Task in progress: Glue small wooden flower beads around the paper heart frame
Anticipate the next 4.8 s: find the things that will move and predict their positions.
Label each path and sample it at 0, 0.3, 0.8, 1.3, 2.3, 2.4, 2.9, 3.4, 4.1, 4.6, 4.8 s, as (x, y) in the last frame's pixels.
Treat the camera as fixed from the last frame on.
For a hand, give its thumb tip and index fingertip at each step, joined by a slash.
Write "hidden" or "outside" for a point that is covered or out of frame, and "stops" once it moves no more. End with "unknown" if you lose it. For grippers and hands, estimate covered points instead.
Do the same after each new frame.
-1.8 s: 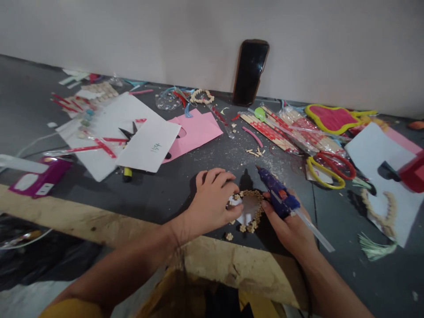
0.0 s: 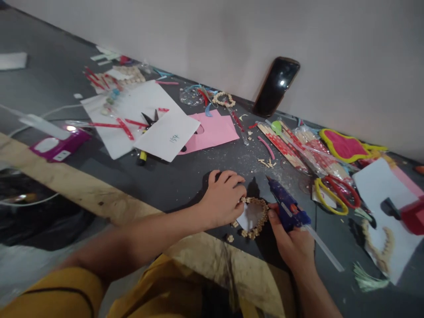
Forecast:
left hand: (240, 200)/(242, 200) (240, 200)/(243, 199) (243, 203)/(244, 199) (224, 191)/(228, 192) (234, 204)/(229, 201) (236, 203)/(229, 200) (232, 201)/(228, 203) (233, 199)/(233, 197) (231, 195)/(236, 196) (234, 201)/(236, 205) (234, 201)/(239, 200)

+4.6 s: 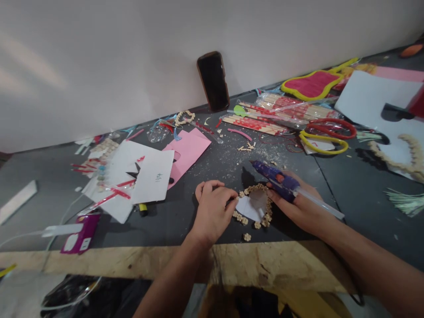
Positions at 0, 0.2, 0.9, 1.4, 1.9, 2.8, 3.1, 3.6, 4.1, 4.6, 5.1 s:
wooden flower bead: hidden hidden hidden hidden hidden hidden hidden (216, 198) (228, 197) (233, 201) (233, 199)
left hand: (234, 198)/(238, 201) (234, 199)/(238, 194) (233, 198)/(235, 196) (234, 197)/(236, 198) (236, 199)/(235, 198) (235, 196)/(235, 196) (225, 197)/(228, 193) (206, 200)/(218, 195) (222, 198)/(226, 197) (230, 201)/(232, 196) (230, 198)/(233, 200)

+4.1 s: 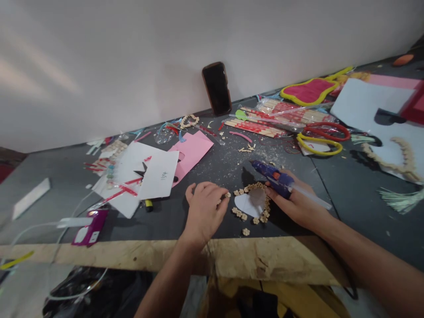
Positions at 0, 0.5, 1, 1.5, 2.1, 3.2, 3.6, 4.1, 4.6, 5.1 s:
wooden flower bead: (217, 201) (217, 201) (217, 201) (217, 201) (230, 202) (233, 203) (233, 202) (233, 202) (233, 202) hidden
left hand: (222, 195)/(226, 195) (230, 198)/(232, 194) (230, 195)/(232, 198) (213, 195)/(219, 191) (226, 202)/(231, 200) (227, 202)/(230, 204) (229, 212)/(233, 212) (230, 206)/(234, 209) (228, 211)/(237, 213) (232, 209)/(242, 210)

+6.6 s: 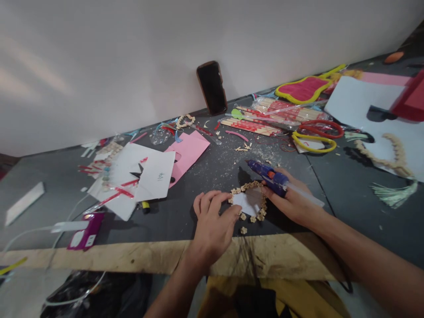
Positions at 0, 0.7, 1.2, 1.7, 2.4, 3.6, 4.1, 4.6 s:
blue hot glue gun: (270, 178) (270, 178) (269, 178) (269, 178) (269, 178) (269, 178) (270, 178) (294, 160)
wooden flower bead: (244, 231) (244, 231) (244, 231) (244, 231) (247, 222) hidden hidden hidden
left hand: (231, 211)/(239, 209) (233, 213)/(242, 214) (240, 211)/(244, 213) (231, 213)/(243, 210) (241, 220)/(245, 220) (242, 216)/(244, 219) (242, 217)/(246, 218) (183, 190)/(187, 184)
right hand: (264, 187)/(263, 183) (265, 187)/(264, 184) (265, 187)/(262, 179) (265, 187)/(263, 182) (265, 187)/(263, 180) (266, 187)/(263, 176) (266, 188)/(263, 177) (276, 171)/(278, 168)

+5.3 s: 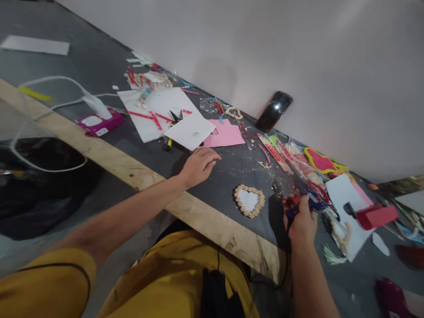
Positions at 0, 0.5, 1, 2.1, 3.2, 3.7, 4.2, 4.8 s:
blue hot glue gun: (305, 198) (304, 205) (299, 199) (293, 213) (272, 219) stops
left hand: (213, 160)/(220, 160) (215, 162)/(224, 163) (237, 179)/(244, 183) (239, 197)/(246, 190) stops
right hand: (305, 193)/(297, 194) (299, 193)/(296, 188) (298, 198)/(289, 198) (291, 216)/(274, 216) (264, 224)/(261, 226) (263, 223)/(260, 221) (263, 224)/(261, 224) (265, 224)/(264, 222)

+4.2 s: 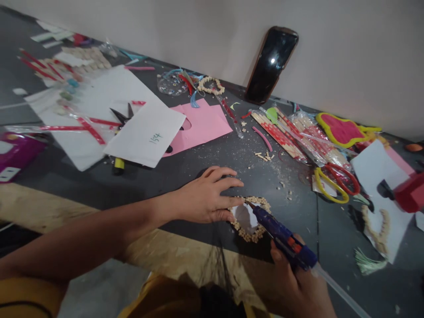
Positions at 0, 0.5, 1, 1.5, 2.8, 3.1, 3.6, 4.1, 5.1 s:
blue hot glue gun: (283, 237) (283, 239) (279, 238) hidden (294, 235) (287, 234) (286, 236) (297, 202) (288, 198)

